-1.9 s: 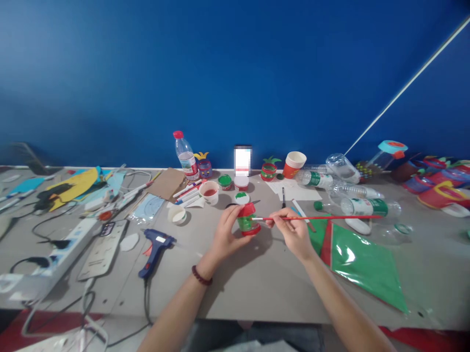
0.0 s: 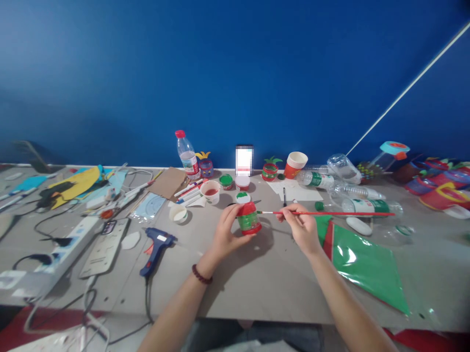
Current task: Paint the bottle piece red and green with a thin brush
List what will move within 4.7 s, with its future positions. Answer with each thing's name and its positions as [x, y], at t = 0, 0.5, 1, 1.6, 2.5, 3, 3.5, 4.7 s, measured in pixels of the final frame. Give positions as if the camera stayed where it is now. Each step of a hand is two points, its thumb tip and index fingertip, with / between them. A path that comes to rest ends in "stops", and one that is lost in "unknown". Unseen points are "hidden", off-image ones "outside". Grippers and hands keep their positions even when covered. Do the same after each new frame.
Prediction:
thin red paintbrush: [325, 213] [315, 215] [316, 215] [317, 217] [327, 217] [321, 219] [317, 219] [314, 222]
right hand: [284, 209]/[282, 214] [279, 214]/[276, 218] [280, 213]/[277, 218] [281, 215]/[277, 218] [282, 213]/[279, 217] [278, 216]/[274, 222] [279, 218]/[275, 222] [272, 225]/[268, 229]

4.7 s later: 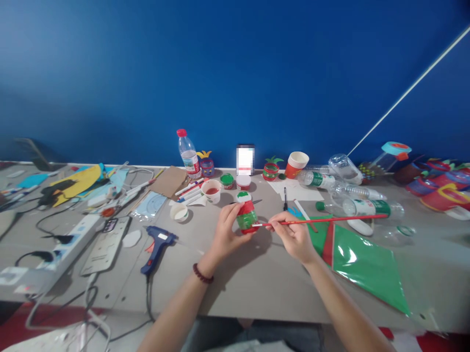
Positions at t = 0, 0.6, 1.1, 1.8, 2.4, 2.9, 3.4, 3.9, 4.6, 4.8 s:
red and green painted bottle piece: [247, 218] [246, 217] [246, 218] [254, 229] [253, 225] [252, 225] [253, 224] [254, 223] stops
thin red paintbrush: [316, 221] [323, 218] [322, 221] [280, 175] [260, 175] [259, 176] [258, 174] [258, 172] [260, 172] [274, 165]
left hand: [253, 229]/[245, 204] [252, 227]/[245, 203] [252, 228]/[244, 204] [255, 231]/[248, 211] [255, 228]/[247, 209] [255, 227]/[247, 209] [255, 224]/[248, 210] [254, 217]/[248, 208] stops
right hand: [273, 224]/[269, 228] [281, 217]/[276, 223] [275, 220]/[272, 225] [255, 183]/[253, 187] [246, 184]/[243, 189] [244, 185]/[242, 189] [245, 186]/[243, 191] [246, 186]/[245, 190] [247, 185]/[247, 189] [253, 179]/[252, 184]

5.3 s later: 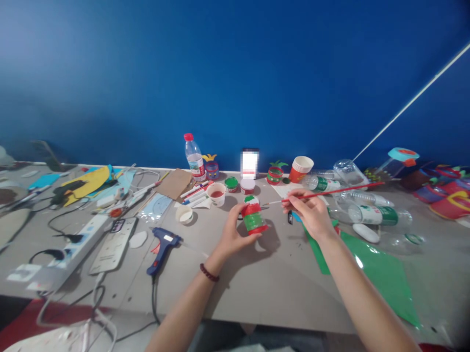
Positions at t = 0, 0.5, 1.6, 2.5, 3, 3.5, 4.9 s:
thin red paintbrush: [322, 194] [322, 222] [320, 221] [321, 220] [323, 219] [327, 220] [321, 222]
right hand: [289, 198]/[288, 197] [285, 223]/[283, 225] [283, 224]/[281, 226] [284, 222]/[282, 226] [290, 220]/[288, 223] [288, 221]/[286, 225] [285, 223]/[283, 227]

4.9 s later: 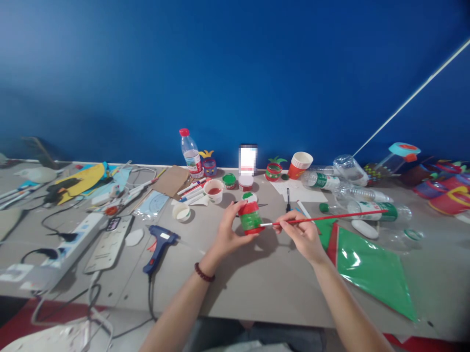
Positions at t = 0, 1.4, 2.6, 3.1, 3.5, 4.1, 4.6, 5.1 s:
red and green painted bottle piece: [250, 218] [256, 219] [257, 221] [256, 220] [258, 220] [257, 218] [263, 224] [258, 221]
thin red paintbrush: [319, 219] [326, 220] [331, 220] [341, 218] [329, 220] [344, 232] [296, 252] [309, 254]
left hand: [257, 233]/[246, 203] [249, 234]/[250, 206] [252, 235]/[252, 208] [251, 233]/[250, 207] [252, 234]/[251, 207] [254, 233]/[247, 204] [260, 246]/[251, 206] [261, 242]/[250, 206]
right hand: [282, 221]/[280, 224] [286, 218]/[283, 219] [286, 217]/[283, 220] [292, 215]/[290, 217] [287, 218]/[283, 220] [298, 211]/[291, 210] [271, 241]/[275, 212] [284, 222]/[280, 209]

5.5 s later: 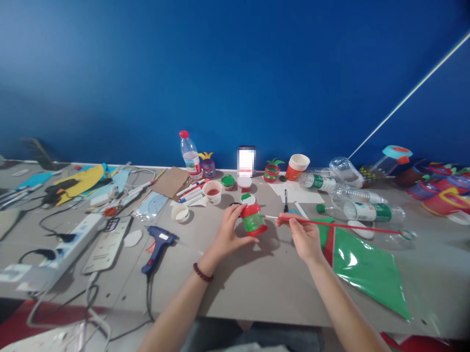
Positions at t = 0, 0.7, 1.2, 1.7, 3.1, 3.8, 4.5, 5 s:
thin red paintbrush: [332, 225] [328, 223] [320, 224] [322, 218] [331, 224] [332, 222] [336, 223] [327, 226]
right hand: [289, 218]/[280, 216] [281, 218]/[275, 220] [283, 219]/[276, 221] [284, 217]/[278, 220] [285, 219]/[279, 222] [287, 218]/[281, 222] [286, 218]/[280, 221] [280, 224]/[273, 227]

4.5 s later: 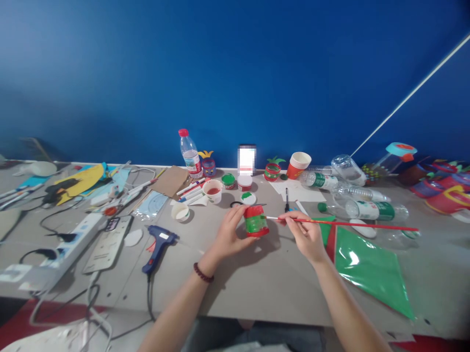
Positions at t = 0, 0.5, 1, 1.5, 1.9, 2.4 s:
thin red paintbrush: [339, 223] [330, 225] [335, 224] [339, 225] [328, 227] [331, 225]
right hand: [288, 217]/[281, 220] [282, 223]/[274, 226] [287, 220]/[280, 224] [286, 219]/[280, 223] [281, 224]/[274, 226] [285, 222]/[278, 226]

